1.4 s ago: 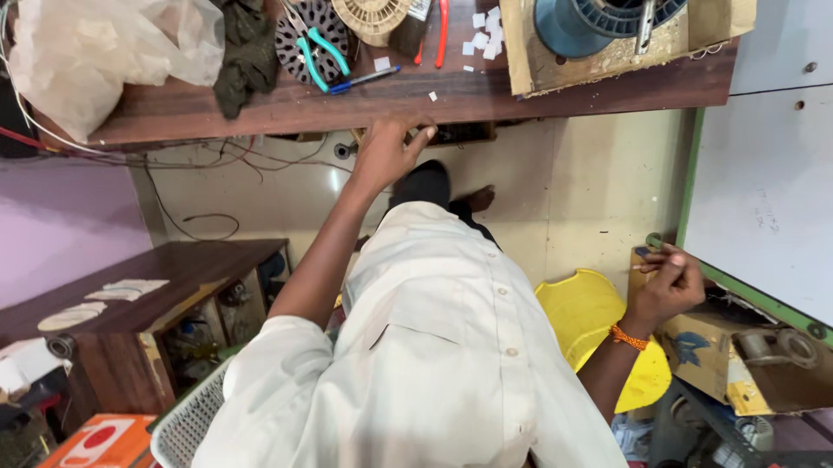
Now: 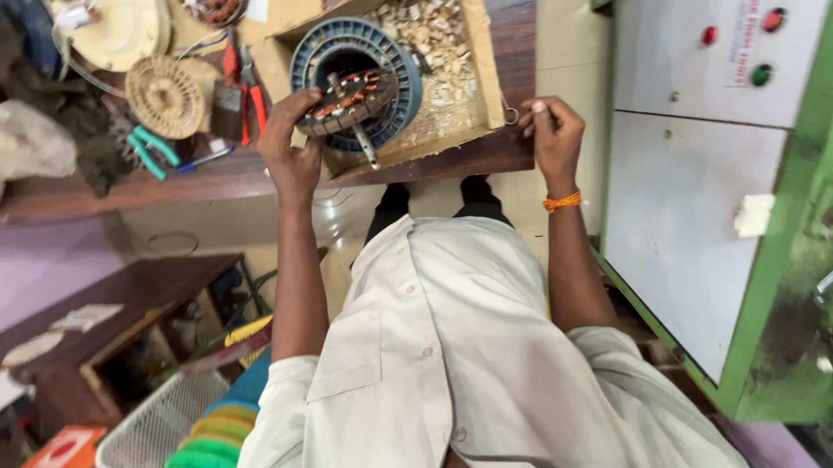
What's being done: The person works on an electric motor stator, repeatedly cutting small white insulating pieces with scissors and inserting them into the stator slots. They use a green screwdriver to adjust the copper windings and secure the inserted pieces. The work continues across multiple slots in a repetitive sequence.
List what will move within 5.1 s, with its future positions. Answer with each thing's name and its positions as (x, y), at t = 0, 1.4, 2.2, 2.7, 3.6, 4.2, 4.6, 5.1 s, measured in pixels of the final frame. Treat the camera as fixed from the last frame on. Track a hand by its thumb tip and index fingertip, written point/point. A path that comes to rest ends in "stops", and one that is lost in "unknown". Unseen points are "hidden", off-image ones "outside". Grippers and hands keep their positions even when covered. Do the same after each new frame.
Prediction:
copper-wound motor stator with shaft: (349, 103) (434, 59) (414, 68) (417, 69) (436, 71) (441, 66) (437, 63) (435, 51)
green-handled screwdriver: hidden (537, 12) (615, 60) (577, 70) (442, 133) (432, 133) (398, 142) (411, 123)
left hand: (326, 127)/(314, 96) (402, 95)/(370, 72) (375, 111)/(357, 77) (379, 106)/(362, 74) (391, 119)/(356, 85) (391, 115)/(369, 81) (387, 106)/(364, 78) (387, 103)/(360, 67)
right hand: (538, 101)/(526, 108) outside (596, 51)/(609, 48) (557, 65)/(572, 54) (413, 129)/(436, 113) (400, 125)/(420, 118) (368, 128)/(374, 114) (387, 118)/(402, 101)

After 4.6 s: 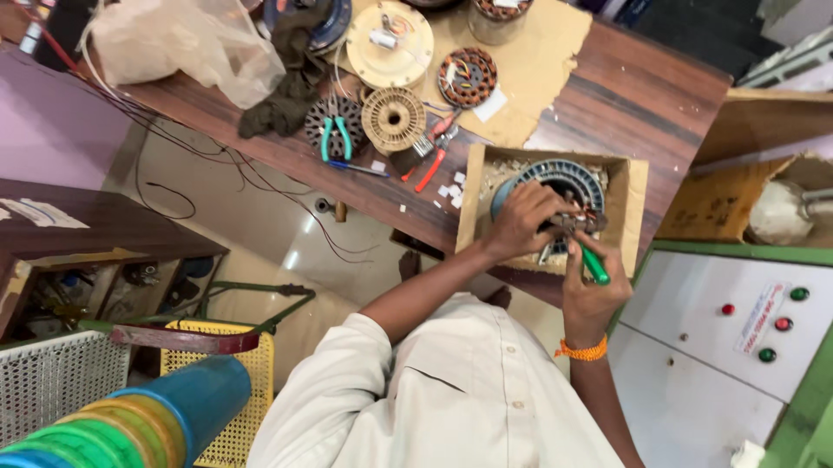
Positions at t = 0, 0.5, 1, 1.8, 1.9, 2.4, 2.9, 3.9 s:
copper-wound motor stator with shaft: (573, 221) (572, 212) (570, 227) (571, 226) (571, 224) (563, 210) (562, 211) (564, 198)
green-handled screwdriver: (591, 260) (604, 254) (657, 244) (614, 217) (614, 220) (665, 244) (672, 270) (669, 270)
left hand: (565, 230)/(576, 206) (563, 228)/(574, 199) (558, 235)/(568, 210) (558, 230)/(580, 208) (559, 230)/(580, 209) (549, 219)/(565, 193) (544, 225)/(570, 193) (392, 182)/(396, 186)
right hand: (572, 238)/(584, 233) (590, 241)/(606, 236) (625, 229)/(638, 231) (587, 213)/(603, 209) (591, 215)/(605, 210) (640, 231)/(643, 229) (656, 257)/(656, 253) (669, 271)/(654, 269)

